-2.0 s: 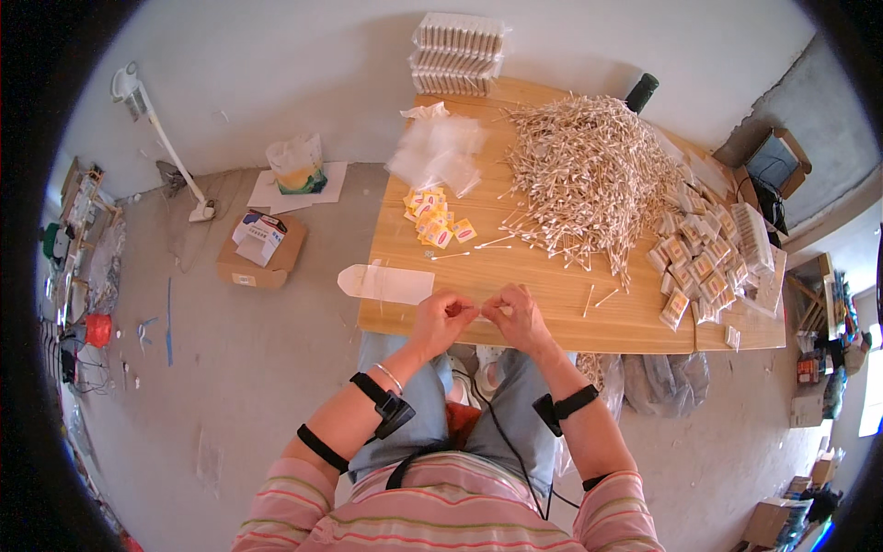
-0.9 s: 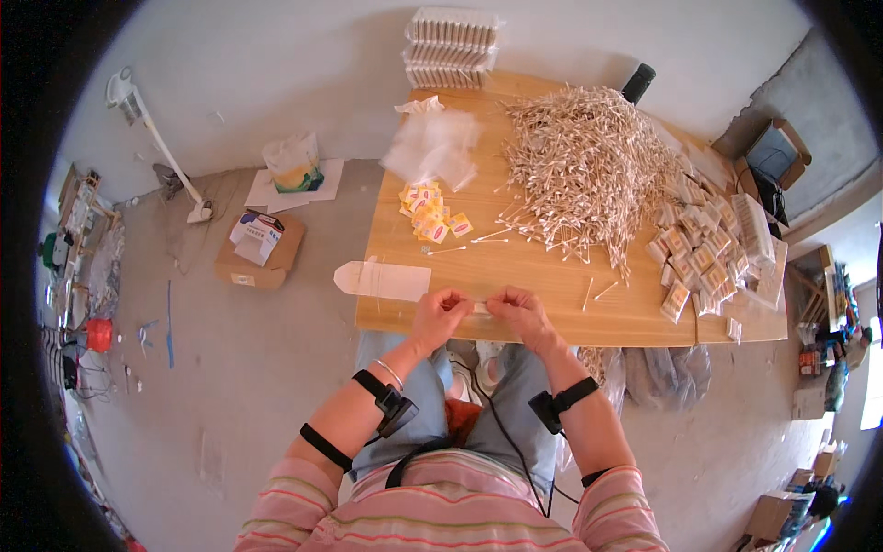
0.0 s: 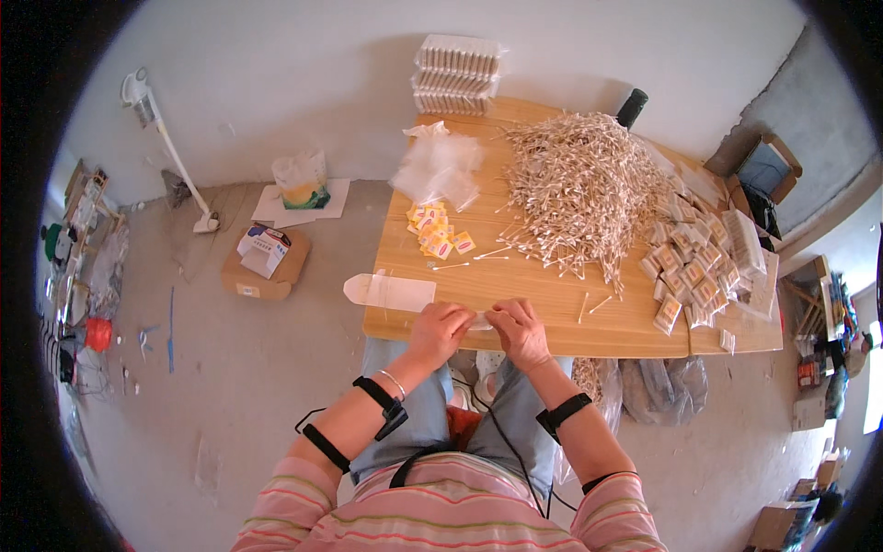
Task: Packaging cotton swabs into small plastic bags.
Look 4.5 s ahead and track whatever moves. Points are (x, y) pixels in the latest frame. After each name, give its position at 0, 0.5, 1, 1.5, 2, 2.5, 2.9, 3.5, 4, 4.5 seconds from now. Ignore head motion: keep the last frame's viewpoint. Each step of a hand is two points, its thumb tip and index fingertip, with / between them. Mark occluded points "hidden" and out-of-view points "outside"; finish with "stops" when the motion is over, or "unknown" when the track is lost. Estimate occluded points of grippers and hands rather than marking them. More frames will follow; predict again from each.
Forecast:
filled cotton swab packet with yellow label: (480, 322) (475, 326) (478, 332) (483, 352) (500, 353) (498, 355) (500, 361) (501, 359) (495, 357) (491, 353)
left hand: (466, 325)/(472, 315) (471, 314)/(467, 309) (472, 320)/(467, 312) (473, 316)/(474, 313) (499, 363)/(506, 338) (513, 376)/(519, 353) (519, 381)/(524, 361) (514, 382)/(526, 353) (510, 370)/(517, 350) (504, 366)/(509, 349)
right hand: (496, 326)/(489, 314) (483, 318)/(484, 310) (490, 324)/(491, 320) (499, 315)/(494, 317) (502, 315)/(494, 324) (494, 335)/(478, 337) (495, 333)/(475, 333) (493, 332)/(476, 331) (491, 330)/(484, 337) (487, 330)/(480, 340)

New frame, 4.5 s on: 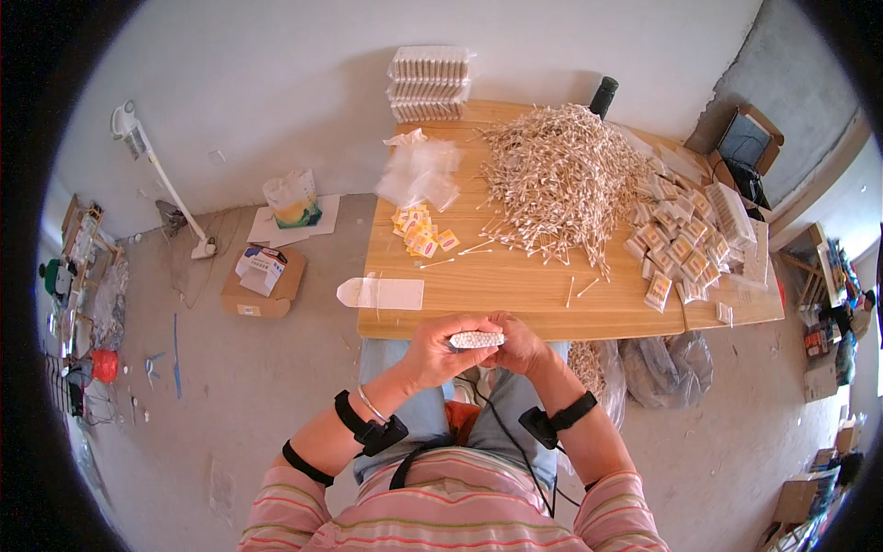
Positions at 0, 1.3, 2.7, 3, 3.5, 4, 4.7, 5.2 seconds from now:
filled cotton swab packet with yellow label: (477, 339) (472, 330) (474, 314) (475, 309) (464, 309) (467, 310) (470, 310) (474, 308)
left hand: (489, 350)/(493, 332) (490, 346)/(492, 316) (464, 319)/(465, 311) (466, 308)/(464, 302) (468, 318)/(465, 299) stops
right hand: (472, 319)/(466, 329) (477, 309)/(472, 322) (483, 317)/(480, 309) (482, 307)/(482, 301) (478, 310)/(475, 300) (481, 312)/(474, 302) (489, 313)/(476, 300) (487, 318)/(478, 299)

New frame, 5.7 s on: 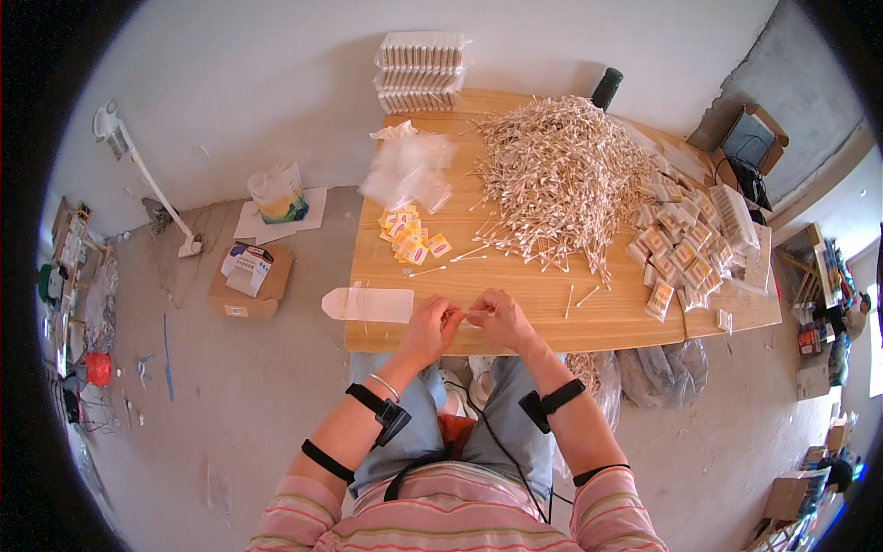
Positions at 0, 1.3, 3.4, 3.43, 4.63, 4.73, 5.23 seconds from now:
filled cotton swab packet with yellow label: (466, 320) (467, 320) (487, 365) (485, 365) (634, 246) (647, 243) (635, 247)
left hand: (461, 315)/(456, 311) (448, 327)/(457, 316) (487, 376)/(493, 351) (491, 379)/(495, 351) (419, 342)/(416, 321) (424, 333)/(423, 314) (419, 323)/(411, 308)
right hand: (469, 316)/(476, 310) (481, 326)/(472, 312) (476, 343)/(464, 345) (476, 341)/(463, 343) (651, 283)/(643, 288) (633, 291)/(630, 295) (625, 265)/(647, 270)

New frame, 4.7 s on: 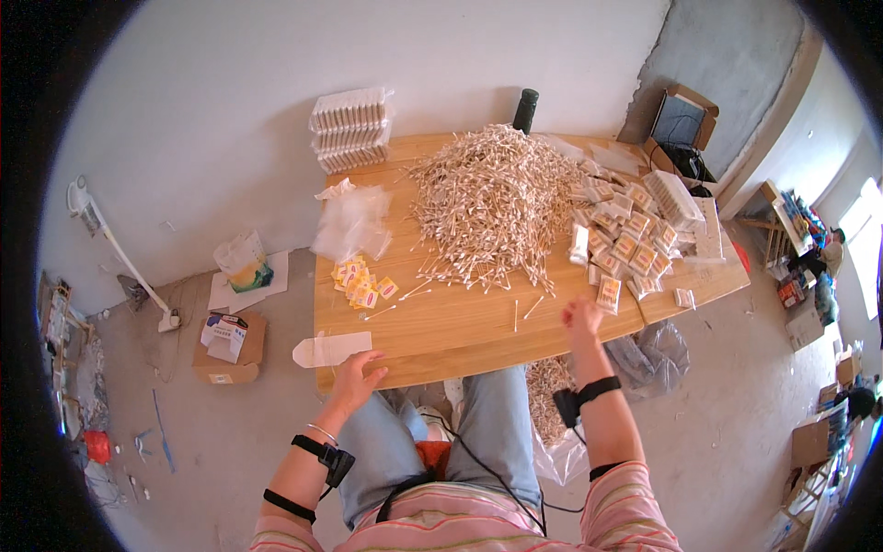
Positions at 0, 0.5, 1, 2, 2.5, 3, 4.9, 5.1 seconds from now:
empty clear plastic bag: hidden hidden hidden (380, 246) (340, 318) (304, 341) (275, 353) (279, 354)
left hand: (384, 372)/(380, 354) (380, 364)/(371, 352) (379, 368)/(369, 359) (385, 370)/(375, 362) (362, 340)/(365, 343) (325, 343)/(334, 352) (291, 369)/(296, 370) (294, 362)/(302, 363)
right hand: (577, 293)/(575, 296) (566, 270)/(588, 270) (595, 255)/(596, 254) (395, 250)/(400, 245) (367, 331)/(372, 334) (336, 340)/(339, 340) (299, 343)/(300, 344) (301, 344)/(301, 344)

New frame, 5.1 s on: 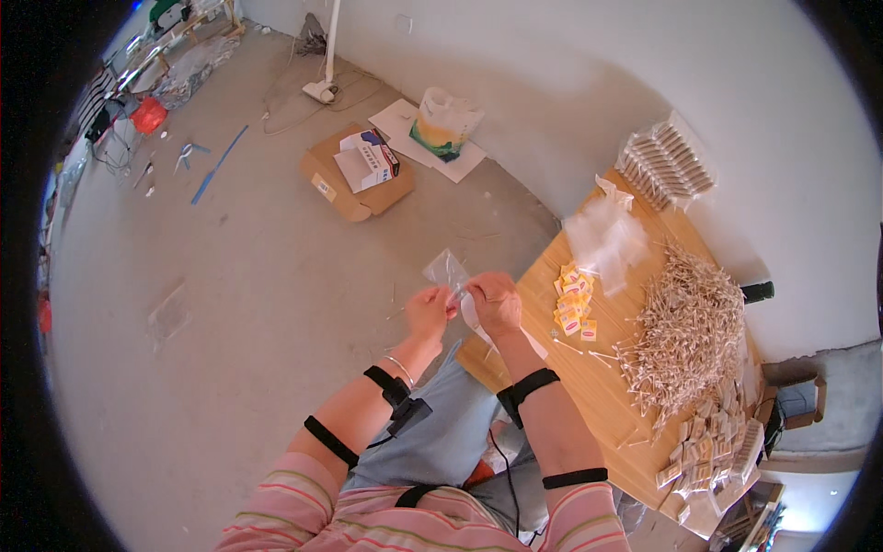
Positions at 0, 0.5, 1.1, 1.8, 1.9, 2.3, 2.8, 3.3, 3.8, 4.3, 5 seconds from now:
empty clear plastic bag: (447, 275) (459, 284) (457, 295) stops
small bunch of cotton swabs: hidden hidden hidden hidden hidden (563, 392) (580, 378) (589, 376) (592, 381) (578, 388) (563, 376)
left hand: (445, 288)/(451, 297) (461, 308)/(463, 306) (466, 323)/(457, 314) (533, 363)/(546, 345) (543, 374)/(552, 362) (558, 394)/(564, 383) (559, 385)/(573, 358) (580, 355)/(592, 338) (568, 369)/(573, 362) (548, 380)/(556, 377) (552, 387)/(571, 358)
right hand: (472, 285)/(472, 286) (490, 298)/(490, 293) (487, 303)/(488, 303) (557, 369)/(564, 366) (560, 380)/(568, 374) (604, 367)/(612, 362) (581, 396)/(588, 388) (592, 394)/(598, 389) (598, 396)/(602, 393) (596, 392)/(599, 389) (570, 377)/(575, 363)

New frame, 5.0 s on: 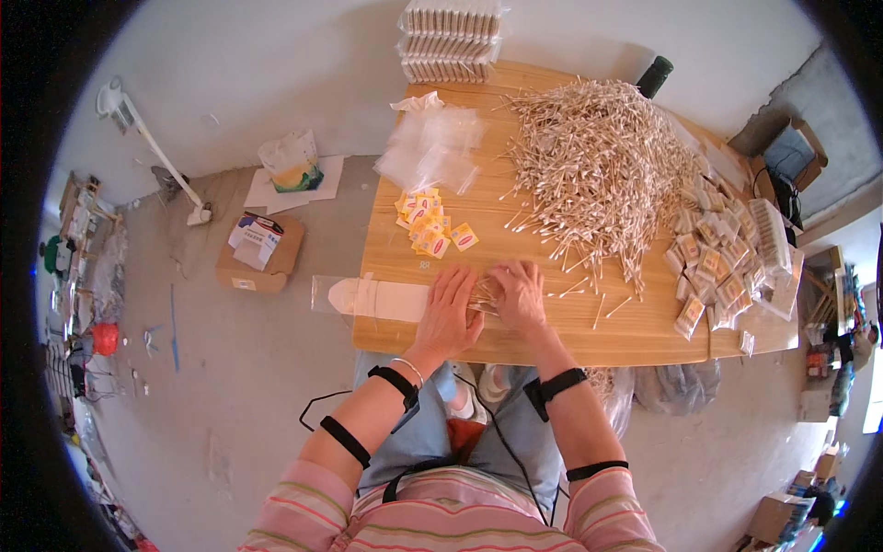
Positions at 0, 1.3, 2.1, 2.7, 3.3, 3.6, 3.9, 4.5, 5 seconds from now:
small bunch of cotton swabs: (483, 294) (486, 293) (451, 298) (486, 308) (462, 302) (462, 305) (463, 304) (453, 301) (462, 300)
left hand: (478, 312)/(470, 273) (490, 315)/(482, 269) (436, 297)/(433, 270) (492, 336)/(475, 282) (437, 291)/(424, 266) (443, 290)/(434, 264) (433, 282)/(428, 260) (435, 306)/(426, 271) (435, 298)/(427, 269)
right hand: (497, 290)/(491, 274) (515, 301)/(523, 277) (449, 315)/(462, 274) (514, 303)/(523, 272) (476, 316)/(497, 276) (477, 303)/(500, 263) (476, 310)/(491, 269) (446, 347)/(468, 298) (472, 309)/(478, 286)

